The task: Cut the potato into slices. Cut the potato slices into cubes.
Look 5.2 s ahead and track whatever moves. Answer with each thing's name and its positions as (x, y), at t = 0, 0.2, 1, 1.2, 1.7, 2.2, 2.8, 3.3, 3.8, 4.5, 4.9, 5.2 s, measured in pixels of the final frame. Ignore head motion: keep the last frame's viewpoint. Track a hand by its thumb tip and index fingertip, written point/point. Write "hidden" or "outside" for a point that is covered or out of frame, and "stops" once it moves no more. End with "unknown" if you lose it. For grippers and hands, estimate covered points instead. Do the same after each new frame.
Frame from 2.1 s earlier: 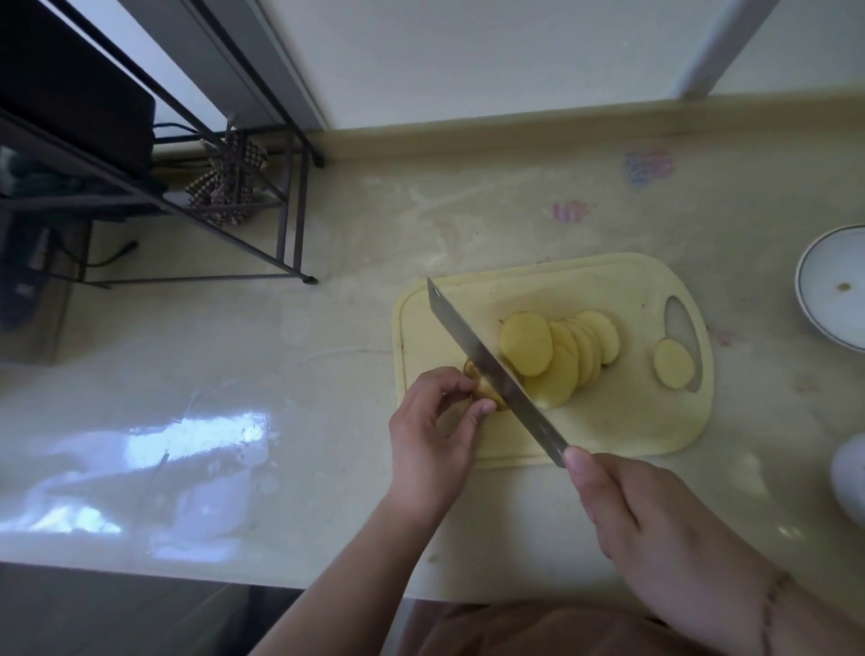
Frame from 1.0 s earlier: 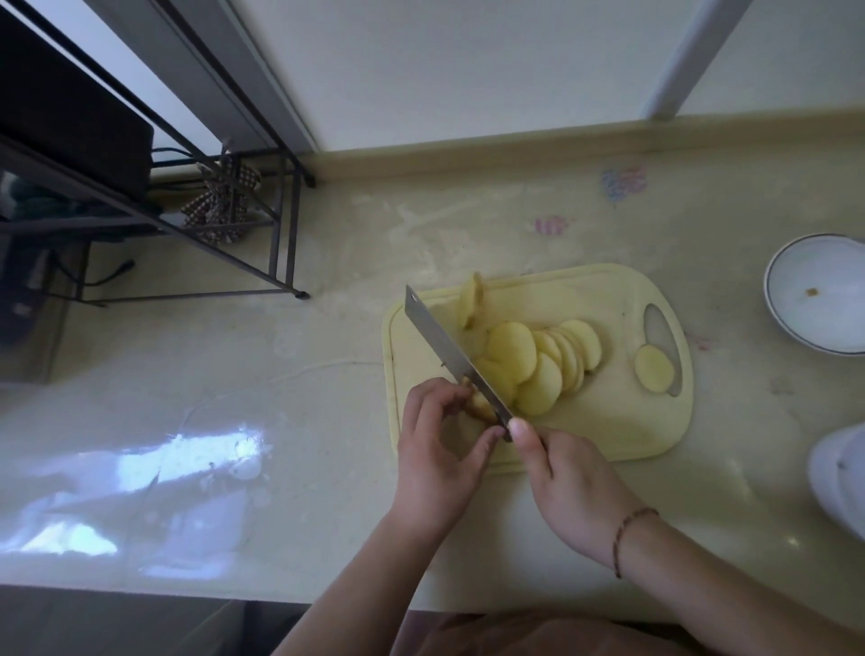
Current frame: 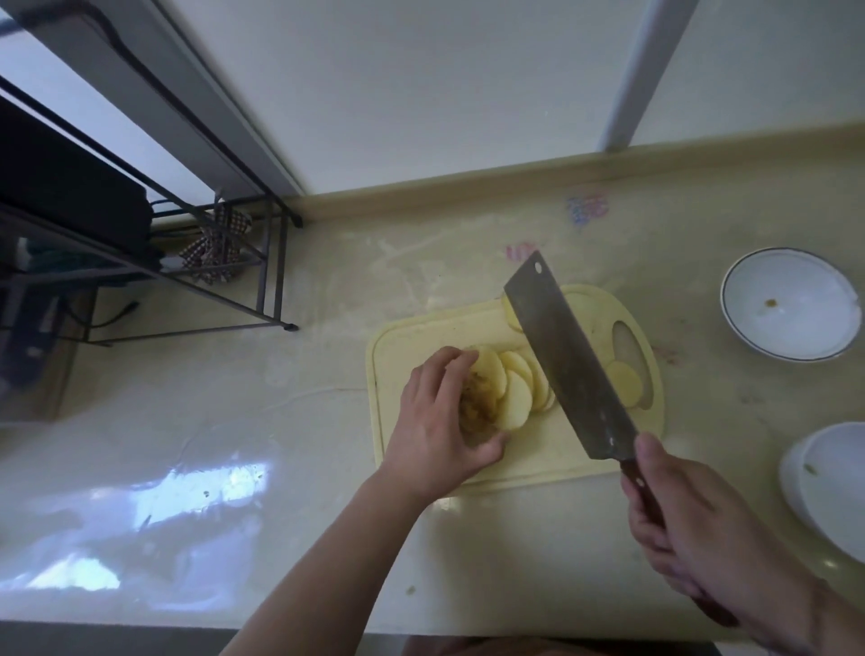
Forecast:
cleaver with dark wooden handle: (584, 385) (580, 382) (655, 370) (650, 371) (688, 373) (716, 396) (737, 402) (655, 417) (625, 415) (602, 431) (615, 450) (603, 437)
stack of potato slices with brown end piece: (503, 390) (516, 392) (534, 385) (472, 367) (427, 363) stops
small potato slice: (623, 383) (623, 383) (623, 383) (623, 383) (623, 383) (623, 383) (591, 396) (563, 422) (537, 438) (560, 416) stops
large round potato slice: (512, 312) (512, 312) (512, 312) (512, 312) (544, 305) (517, 315) (490, 325) stops
left hand: (508, 431)/(473, 353) (544, 441)/(513, 339) (542, 400)/(544, 356) (485, 384)/(480, 342) (557, 318)/(565, 253) (571, 372)/(567, 304) (578, 401)/(596, 363) (578, 445)/(562, 410) (560, 458)/(531, 418) (566, 424)/(560, 421) (559, 434)/(561, 424) (560, 432)/(562, 424)
right hand: (635, 439)/(650, 514) (634, 448)/(646, 521) (709, 436)/(708, 518) (703, 438)/(701, 515) (732, 443)/(722, 527) (774, 453)/(747, 550) (802, 481)/(778, 555) (715, 455)/(748, 521) (696, 467)/(675, 513) (695, 480)/(676, 507) (698, 496)/(701, 538) (678, 483)/(698, 532)

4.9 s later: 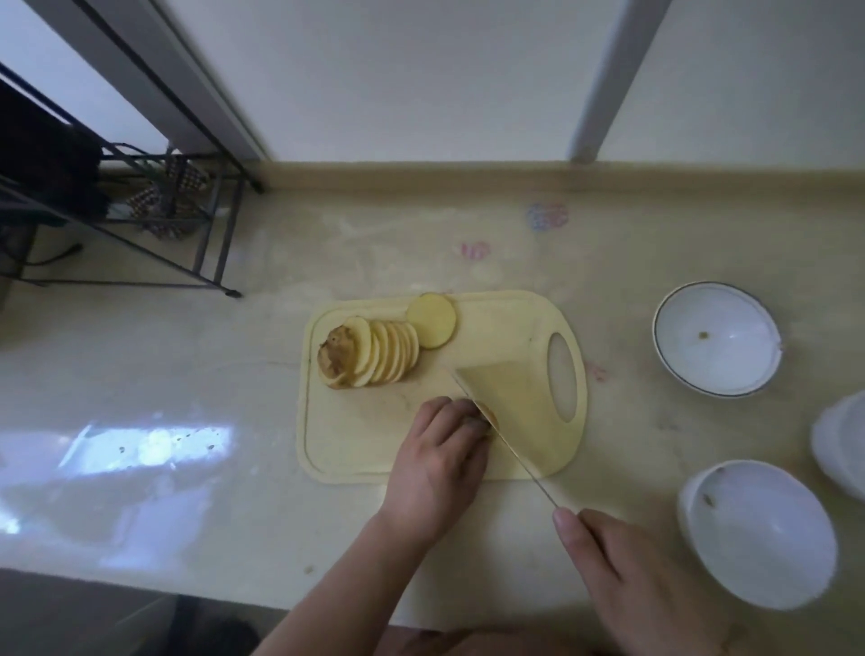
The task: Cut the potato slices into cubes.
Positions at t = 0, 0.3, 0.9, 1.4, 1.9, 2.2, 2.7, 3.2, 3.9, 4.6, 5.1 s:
cleaver with dark wooden handle: (518, 457) (510, 443) (499, 429) (503, 444) (494, 441) (510, 436) (499, 451) (501, 431) (492, 452) (488, 444) (502, 458)
left hand: (480, 436)/(483, 426) (481, 434)/(484, 426) (477, 438)/(476, 424) (476, 435)/(472, 426) (476, 436)/(477, 426) (476, 436)/(472, 426) (472, 435)/(474, 431) (472, 435)/(472, 433) (468, 438)/(468, 436) (443, 417)/(441, 415) (483, 428)/(487, 416)
right hand: (576, 512)/(585, 552) (563, 497)/(583, 546) (550, 476)/(576, 534) (558, 497)/(586, 552) (545, 499)/(564, 551) (559, 484)/(586, 545) (556, 514)/(580, 569) (551, 482)/(572, 542) (550, 516)/(572, 568) (548, 507)/(565, 552) (537, 503)/(551, 548)

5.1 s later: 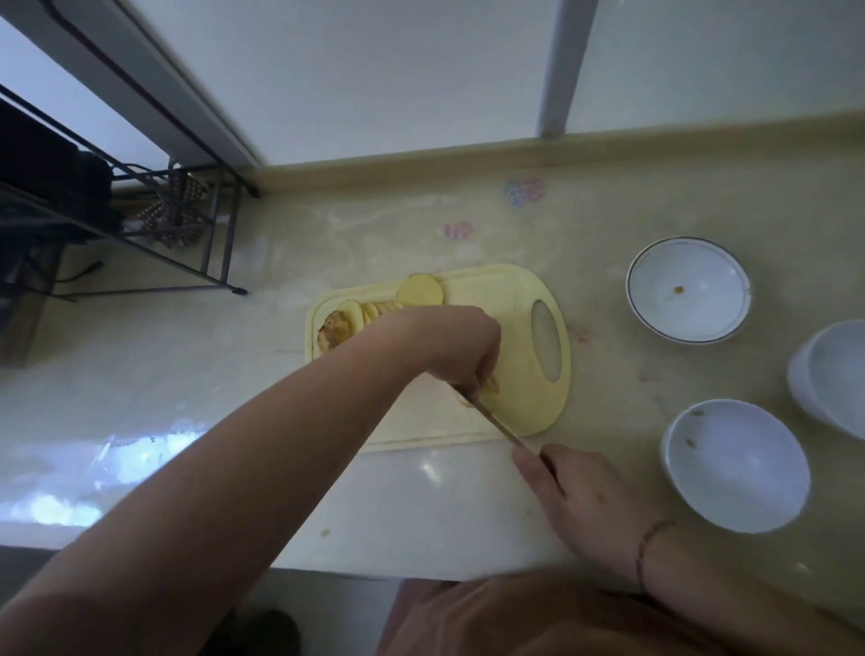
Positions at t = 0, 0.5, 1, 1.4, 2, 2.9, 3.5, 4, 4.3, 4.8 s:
cleaver with dark wooden handle: (487, 413) (485, 421) (595, 436) (570, 374) (543, 370) (507, 382) (508, 391) (498, 377) (508, 370) (507, 395)
small potato slice: (484, 391) (484, 389) (472, 383) (484, 399) (479, 377) (480, 373) (488, 372) (488, 376) (483, 376) (482, 380)
left hand: (473, 393)/(477, 382) (473, 382)/(476, 381) (424, 293)/(423, 297) (479, 408)/(495, 389) (475, 381)/(471, 366) (480, 392)/(470, 365) (474, 382)/(480, 371) (476, 384)/(481, 370) (473, 385)/(471, 374) (472, 385)/(474, 374)
right hand: (518, 448)/(537, 491) (537, 463)/(562, 506) (661, 477)/(634, 507) (620, 427)/(654, 494) (581, 419)/(608, 474) (554, 421)/(580, 481) (556, 439)/(578, 487) (538, 418)/(560, 468) (555, 412)/(581, 466) (560, 447)/(582, 495)

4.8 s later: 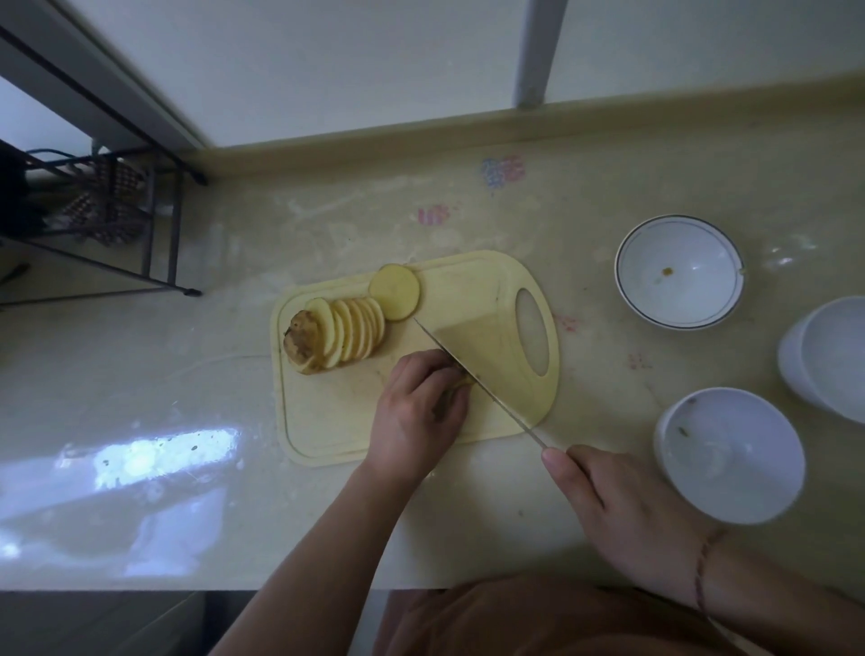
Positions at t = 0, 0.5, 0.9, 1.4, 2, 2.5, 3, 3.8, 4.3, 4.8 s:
cleaver with dark wooden handle: (495, 398) (494, 380) (488, 399) (472, 386) (481, 403) (475, 388) (470, 404) (466, 387) (479, 340) (480, 329)
small potato slice: (466, 379) (461, 382) (465, 381) (464, 381) (468, 374) (469, 373) (470, 372) (468, 375) (471, 345) (473, 315)
left hand: (456, 383)/(457, 371) (457, 386)/(452, 374) (452, 385)/(451, 378) (453, 384)/(453, 376) (444, 389)/(444, 383) (447, 390)/(445, 383) (440, 393)/(440, 385) (440, 382)/(441, 383) (457, 353)/(457, 353) (458, 352)/(454, 344)
right hand: (556, 455)/(578, 499) (547, 425)/(574, 476) (551, 454)/(575, 497) (524, 429)/(549, 478) (542, 458)/(570, 500) (528, 429)/(556, 478) (531, 458)/(564, 502) (524, 428)/(561, 467) (533, 344)/(585, 374) (542, 332)/(580, 354)

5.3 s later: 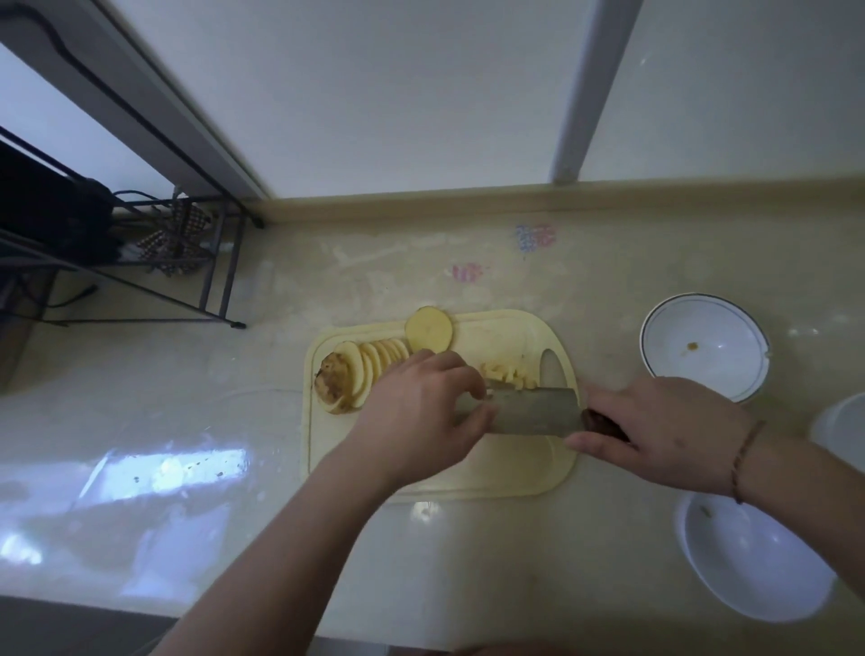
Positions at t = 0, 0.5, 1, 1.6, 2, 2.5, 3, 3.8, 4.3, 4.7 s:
cleaver with dark wooden handle: (520, 411) (511, 424) (497, 446) (528, 466) (547, 422) (518, 444) (504, 458) (507, 464) (500, 447) (503, 472)
large round potato slice: (428, 330) (428, 330) (428, 330) (433, 331) (432, 327) (449, 432) (453, 439) (462, 445) stops
left hand: (496, 401)/(480, 395) (504, 388)/(503, 378) (470, 354)/(475, 350) (445, 352)/(446, 293) (451, 351)/(443, 284) (476, 448)/(435, 407) (479, 465)/(443, 409) (471, 454)/(466, 430) (469, 453)/(454, 431) (469, 453)/(455, 429)
right hand: (583, 438)/(591, 419) (577, 461)/(554, 394) (550, 475)/(579, 446) (592, 498)/(631, 550) (600, 458)/(635, 516) (564, 497)/(584, 549) (568, 521)/(580, 558) (565, 514)/(592, 567) (557, 495)/(584, 552) (566, 531)/(595, 577)

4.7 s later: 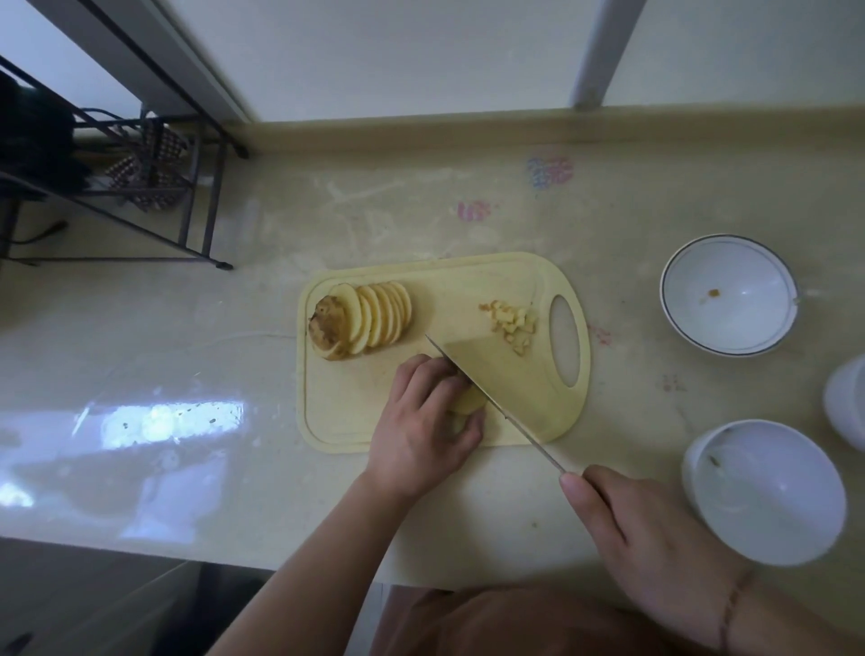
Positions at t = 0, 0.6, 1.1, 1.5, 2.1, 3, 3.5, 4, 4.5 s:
cleaver with dark wooden handle: (511, 419) (496, 397) (497, 414) (483, 401) (491, 419) (485, 412) (495, 432) (480, 408) (486, 431)
large round potato slice: (465, 395) (465, 395) (463, 399) (464, 401) (461, 401) (458, 400) (458, 404) stops
left hand: (472, 402)/(458, 377) (473, 400)/(458, 377) (468, 403)/(456, 385) (470, 403)/(458, 383) (459, 408)/(448, 389) (458, 409)/(442, 397) stops
right hand: (577, 479)/(602, 523) (557, 446)/(575, 497) (564, 477)/(590, 519) (540, 452)/(554, 497) (555, 479)/(583, 522) (550, 460)/(577, 510) (559, 481)/(591, 527) (540, 456)/(567, 500) (553, 483)/(590, 529)

